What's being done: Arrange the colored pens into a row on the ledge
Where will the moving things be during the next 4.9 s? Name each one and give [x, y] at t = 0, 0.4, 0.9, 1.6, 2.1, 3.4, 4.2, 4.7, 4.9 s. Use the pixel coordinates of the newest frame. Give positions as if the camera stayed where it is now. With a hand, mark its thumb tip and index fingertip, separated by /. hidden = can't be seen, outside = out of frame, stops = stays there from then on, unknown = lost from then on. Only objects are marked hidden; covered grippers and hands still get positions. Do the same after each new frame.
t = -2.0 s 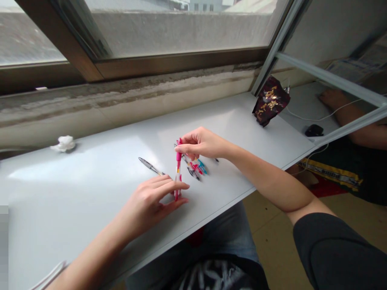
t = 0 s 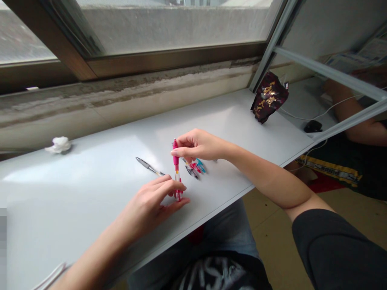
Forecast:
pink pen: [177, 171] [197, 149] [198, 154] [195, 158] stops
gray pen: [153, 169] [153, 169] [154, 173] [176, 173] [168, 166] [165, 165] [164, 166] [167, 165] [167, 164]
left hand: [186, 197]/[184, 194] [179, 190]/[179, 171] [168, 176]/[158, 178] [172, 183]/[177, 182] [167, 175]/[167, 174] [166, 172]/[167, 177] stops
right hand: [168, 158]/[177, 162] [190, 132]/[195, 139] [183, 140]/[195, 143] [161, 159]/[191, 161] [162, 148]/[192, 155] [178, 147]/[182, 142] [174, 151]/[175, 143] [180, 145]/[193, 148] [178, 146]/[187, 141]

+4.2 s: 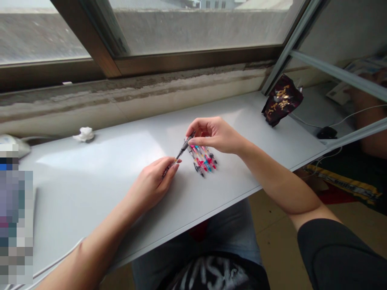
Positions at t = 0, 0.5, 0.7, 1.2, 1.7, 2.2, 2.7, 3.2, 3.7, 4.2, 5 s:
pink pen: [206, 154] [206, 154] [206, 154] [206, 154] [206, 154] [206, 154] [206, 154] [205, 152] [202, 155] [199, 159] [192, 162]
gray pen: [177, 158] [180, 158] [179, 157] [179, 156] [182, 161] [186, 156] [187, 169] [179, 160] [177, 159] [180, 162] [174, 161]
gray pen: [195, 161] [195, 161] [195, 161] [195, 161] [195, 161] [195, 161] [195, 161] [195, 161] [190, 158] [186, 160] [180, 162]
pink pen: [198, 158] [198, 158] [198, 158] [198, 158] [198, 158] [198, 158] [198, 158] [198, 158] [195, 155] [191, 158] [183, 161]
blue pen: [201, 156] [201, 156] [201, 156] [201, 156] [201, 156] [201, 156] [201, 156] [201, 156] [198, 154] [194, 157] [187, 161]
gray pen: [209, 152] [209, 152] [209, 152] [209, 152] [209, 152] [209, 152] [209, 152] [208, 149] [204, 152] [201, 156] [195, 160]
left hand: [178, 165]/[179, 168] [178, 165]/[178, 170] [177, 165]/[178, 169] [177, 164]/[179, 169] [180, 169]/[180, 174] [184, 176]/[191, 159] [193, 196]/[191, 193] [192, 188]/[185, 185] [189, 181]/[182, 182] [191, 185]/[185, 185] [187, 181]/[180, 183]
right hand: [188, 145]/[188, 137] [193, 140]/[204, 144] [191, 140]/[199, 137] [195, 146]/[200, 147] [190, 146]/[216, 150] [188, 135]/[208, 150] [176, 153]/[192, 159] [202, 144]/[211, 146] [198, 151]/[209, 151] [195, 156]/[205, 154] [190, 160]/[200, 159]

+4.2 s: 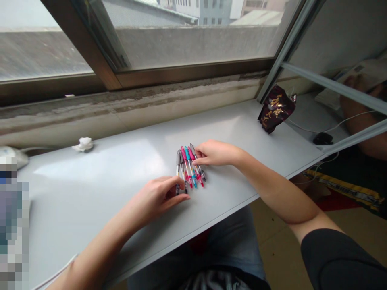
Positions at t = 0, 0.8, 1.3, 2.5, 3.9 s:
pink pen: [197, 168] [190, 171] [191, 172] [178, 177] [178, 173]
gray pen: [178, 172] [171, 171] [169, 174] [158, 169] [148, 164]
gray pen: [183, 170] [176, 173] [176, 172] [162, 169] [152, 163]
pink pen: [187, 168] [180, 171] [180, 171] [167, 168] [159, 166]
blue pen: [191, 167] [184, 171] [185, 171] [172, 169] [167, 175]
gray pen: [199, 165] [193, 169] [198, 167] [184, 160] [180, 158]
left hand: [188, 195]/[182, 194] [184, 191]/[178, 192] [185, 195]/[178, 188] [181, 185]/[182, 182] [166, 173]/[170, 167]
right hand: [193, 164]/[203, 162] [188, 169]/[198, 168] [192, 170]/[201, 169] [183, 162]/[187, 165] [177, 137]/[191, 162]

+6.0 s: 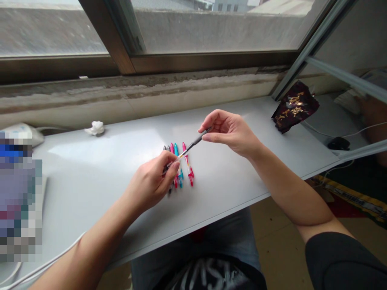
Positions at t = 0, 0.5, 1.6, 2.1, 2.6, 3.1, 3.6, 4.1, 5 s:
gray pen: [187, 151] [189, 149] [184, 153] [186, 156] [183, 154] [198, 161] [197, 162] [199, 159] [199, 158]
left hand: [177, 164]/[177, 166] [178, 164]/[178, 166] [179, 161]/[178, 163] [181, 163]/[180, 164] [179, 163]/[179, 158] [200, 193]/[203, 187] [199, 189]/[200, 189] [198, 187]/[205, 179] [199, 186]/[207, 178]
right hand: [201, 140]/[205, 128] [207, 122]/[211, 116] [196, 152]/[200, 144] [198, 153]/[210, 159] [191, 149]/[214, 163] [192, 157]/[202, 165] [193, 160]/[202, 168] [195, 159]/[203, 167] [192, 159]/[205, 166]

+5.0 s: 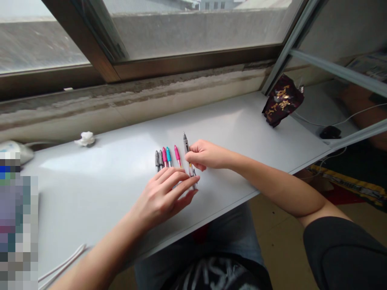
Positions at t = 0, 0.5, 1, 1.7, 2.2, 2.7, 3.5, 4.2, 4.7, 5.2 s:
gray pen: [190, 161] [194, 158] [195, 153] [195, 150] [188, 159] [195, 157] [204, 154] stops
left hand: [192, 188]/[198, 181] [192, 189]/[197, 178] [190, 187]/[197, 181] [191, 187]/[199, 182] [191, 189]/[196, 190] [193, 181]/[194, 171] [179, 173]/[178, 170] [177, 173]/[175, 164] [173, 171]/[176, 165] [171, 165]/[178, 181]
right hand: [183, 162]/[197, 168] [185, 161]/[197, 165] [185, 163]/[199, 167] [186, 162]/[199, 166] [185, 164]/[199, 169] [192, 159]/[203, 164] [213, 178]/[200, 162] [184, 166]/[203, 165] [175, 152]/[204, 158] [182, 162]/[201, 167]

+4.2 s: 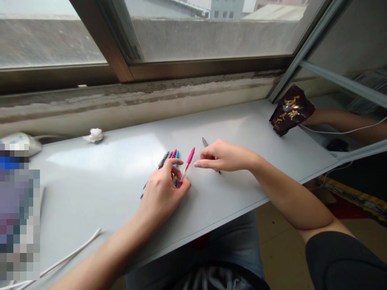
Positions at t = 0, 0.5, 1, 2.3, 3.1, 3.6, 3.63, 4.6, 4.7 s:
pink pen: [186, 168] [193, 164] [195, 166] [185, 158] [191, 157] [188, 164] stops
left hand: [183, 176]/[181, 166] [181, 173]/[184, 167] [181, 168]/[185, 184] [175, 165]/[180, 168] [184, 172]/[184, 176] stops
right hand: [192, 169]/[210, 169] [186, 154]/[213, 162] [193, 165]/[210, 171] [199, 159]/[196, 145] [206, 127]/[208, 122] [195, 148]/[211, 155] [195, 148]/[210, 155] [193, 148]/[207, 154] [192, 145]/[209, 155]

